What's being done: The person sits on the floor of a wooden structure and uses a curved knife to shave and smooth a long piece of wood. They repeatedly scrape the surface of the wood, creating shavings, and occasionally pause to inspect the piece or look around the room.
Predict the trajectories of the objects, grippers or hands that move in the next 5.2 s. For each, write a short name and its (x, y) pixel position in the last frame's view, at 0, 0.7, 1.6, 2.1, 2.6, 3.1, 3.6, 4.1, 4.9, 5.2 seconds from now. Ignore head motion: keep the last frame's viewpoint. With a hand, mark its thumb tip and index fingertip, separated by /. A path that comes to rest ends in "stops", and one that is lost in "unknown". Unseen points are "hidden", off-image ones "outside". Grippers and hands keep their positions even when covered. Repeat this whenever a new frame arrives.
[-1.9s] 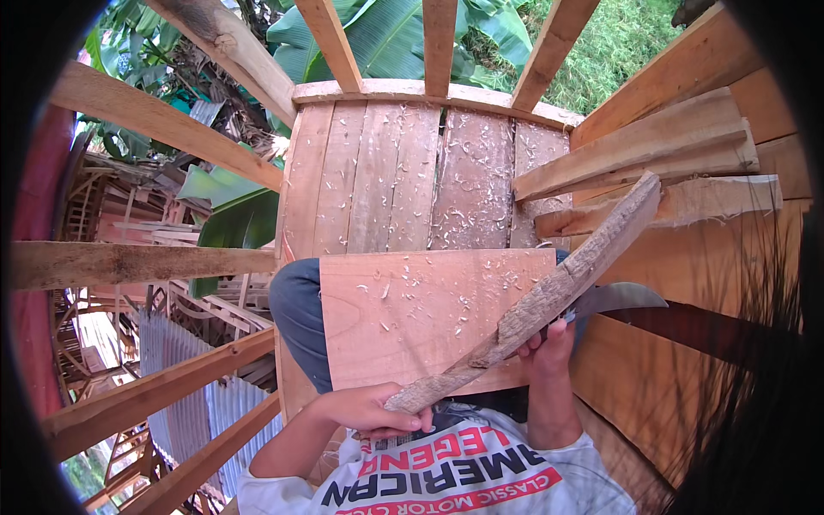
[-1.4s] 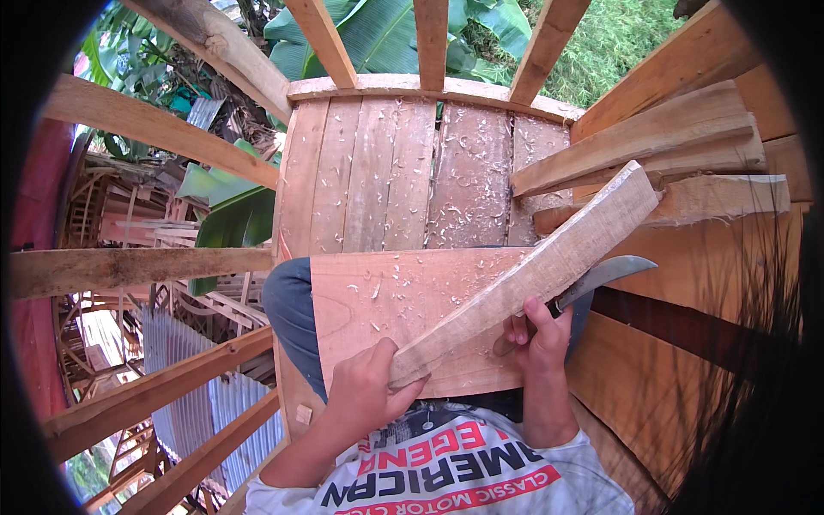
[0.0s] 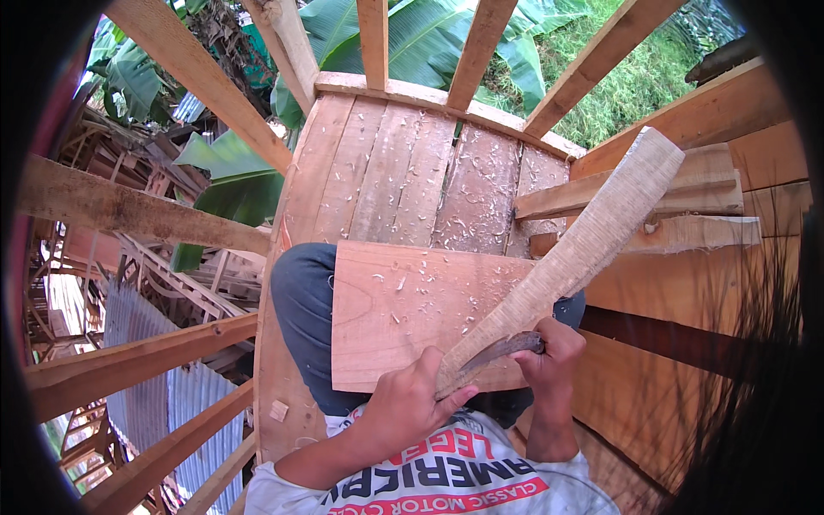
long carved wood piece: (561, 270) (549, 261) (553, 258) (553, 267) (570, 265) (553, 259) (551, 256) (533, 264) (563, 273) (527, 264)
curved knife with wooden handle: (505, 346) (503, 336) (552, 322) (502, 337) (523, 335) (523, 317) (524, 316) (500, 337) (551, 326) (499, 345)
left hand: (471, 390)/(436, 368) (464, 380)/(431, 358) (463, 370)/(444, 352) (460, 375)/(441, 355) (484, 373)/(469, 357) (475, 373)/(447, 352) (472, 373)/(454, 357) (463, 375)/(435, 364) (471, 390)/(459, 380) (459, 380)/(432, 367)
right hand: (496, 355)/(538, 343) (498, 354)/(518, 350) (525, 352)/(534, 351) (504, 368)/(512, 358) (508, 337)/(530, 336) (507, 345)/(524, 345) (511, 337)/(525, 333) (505, 355)/(519, 350) (535, 320)/(545, 329) (499, 363)/(512, 361)

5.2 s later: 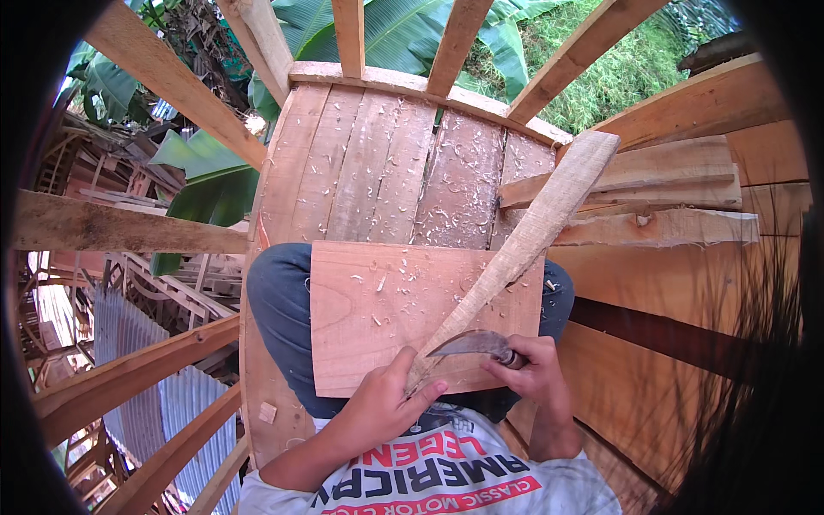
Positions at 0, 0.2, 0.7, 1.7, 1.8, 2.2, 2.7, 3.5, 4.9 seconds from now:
long carved wood piece: (514, 259) (520, 258) (555, 269) (502, 257) (500, 255) (500, 262) (503, 248) (497, 239) (544, 238)
curved knife with wooden handle: (487, 342) (497, 318) (523, 328) (496, 308) (480, 325) (507, 300) (486, 310) (470, 341) (516, 327)
left hand: (446, 383)/(418, 368) (448, 386)/(420, 371) (466, 396)/(456, 390) (437, 388)/(417, 374) (437, 388)/(416, 374) (450, 383)/(427, 351) (423, 382)/(413, 359) (429, 373)/(405, 359) (457, 366)/(434, 335)
right hand: (487, 361)/(501, 359) (488, 342)/(502, 339) (519, 315)/(530, 328) (498, 352)/(494, 340) (498, 352)/(493, 342) (507, 339)/(507, 331) (496, 363)/(488, 353) (493, 363)/(496, 358) (494, 347)/(489, 349)

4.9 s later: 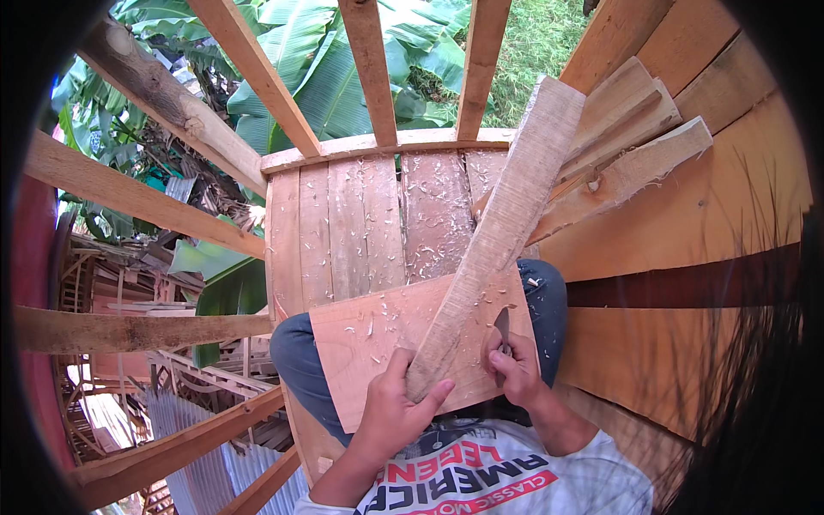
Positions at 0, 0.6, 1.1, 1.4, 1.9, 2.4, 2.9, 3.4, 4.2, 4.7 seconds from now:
long carved wood piece: (496, 245) (540, 251) (528, 264) (517, 255) (509, 263) (497, 221) (493, 236) (473, 245) (511, 240) (504, 247)
curved knife with wooden handle: (502, 332) (506, 337) (523, 310) (513, 308) (481, 327) (481, 292) (460, 307) (439, 327) (501, 317) (508, 312)
left hand: (448, 380)/(424, 359) (468, 394)/(439, 371) (460, 411)/(438, 386) (453, 404)/(432, 384) (439, 402)/(431, 387) (421, 378)/(406, 348) (400, 390)/(419, 359) (406, 368)/(402, 343) (427, 383)/(431, 367) (420, 385)/(426, 371)
right hand: (485, 356)/(484, 358) (498, 355)/(541, 336) (516, 326)/(562, 314) (511, 323)/(541, 319) (499, 355)/(503, 349) (509, 330)/(525, 330) (473, 335)/(488, 325) (454, 346)/(480, 337) (499, 364)/(505, 332) (516, 365)/(513, 338)

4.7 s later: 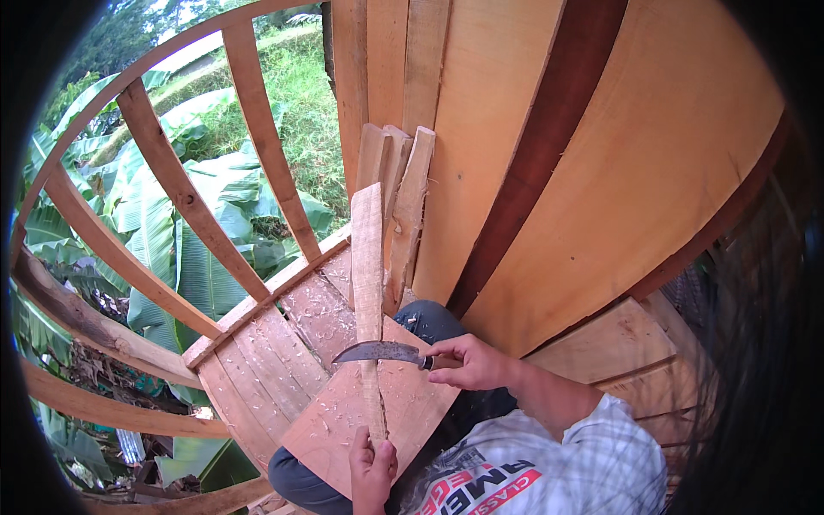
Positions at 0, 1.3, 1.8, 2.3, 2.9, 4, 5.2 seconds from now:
long carved wood piece: (368, 315) (333, 394) (331, 397) (332, 409) stops
curved knife with wooden handle: (403, 353) (412, 365) (415, 376) (420, 381) stops
left hand: (384, 440)/(382, 430) (381, 483)/(352, 479) (383, 492)/(360, 496) (376, 500)/(337, 502) outside (266, 392)/(262, 394) (284, 506)/(280, 507)
right hand: (428, 378)/(416, 365) (442, 398)/(432, 366) (452, 418)/(435, 386) (465, 413)/(457, 384) (448, 404)/(438, 376) unknown

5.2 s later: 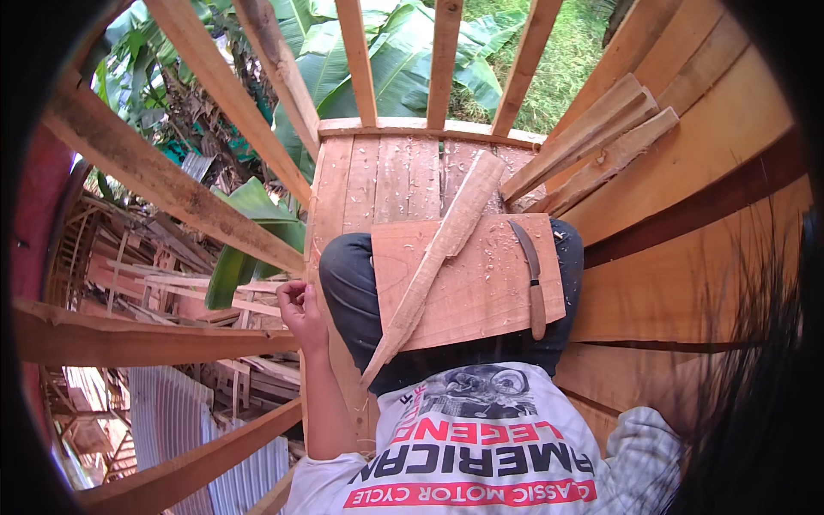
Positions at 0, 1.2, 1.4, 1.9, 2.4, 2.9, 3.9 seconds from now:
left hand: (311, 285)/(306, 284) (366, 448)/(348, 446) (326, 396)/(315, 395) (383, 182)/(375, 178) (367, 196)/(357, 193) stops

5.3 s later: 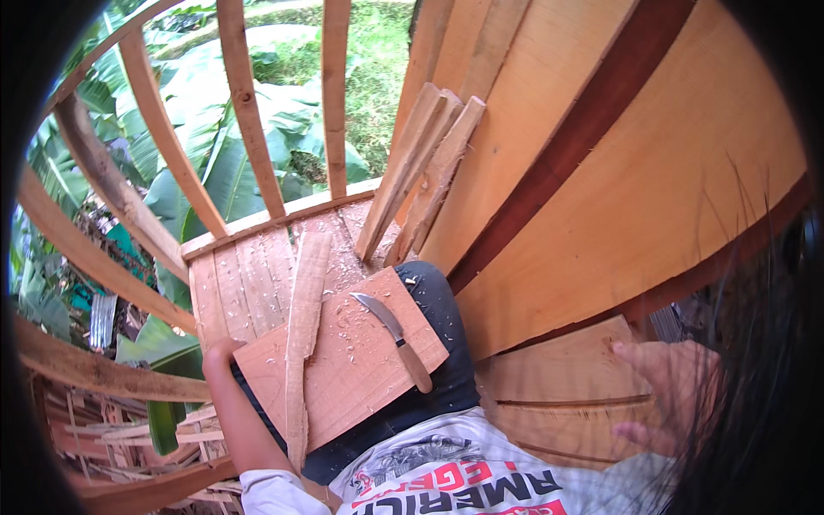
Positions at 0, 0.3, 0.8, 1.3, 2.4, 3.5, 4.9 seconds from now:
long carved wood piece: (300, 337) (300, 337) (300, 337) (300, 337) (300, 337) (309, 333) (316, 345)
curved knife with wooden handle: (397, 336) (397, 336) (397, 336) (397, 336) (397, 336) (399, 329) (368, 289)
left hand: (242, 330)/(237, 330) (246, 335)/(242, 336) (251, 335)/(248, 337) (260, 317)/(256, 320) (262, 311)/(259, 315) (319, 449)/(281, 441) (312, 461)/(306, 469)
right hand: (618, 432)/(626, 355) (614, 467)/(631, 378) (782, 320)/(791, 307) (766, 276)/(793, 263) unknown

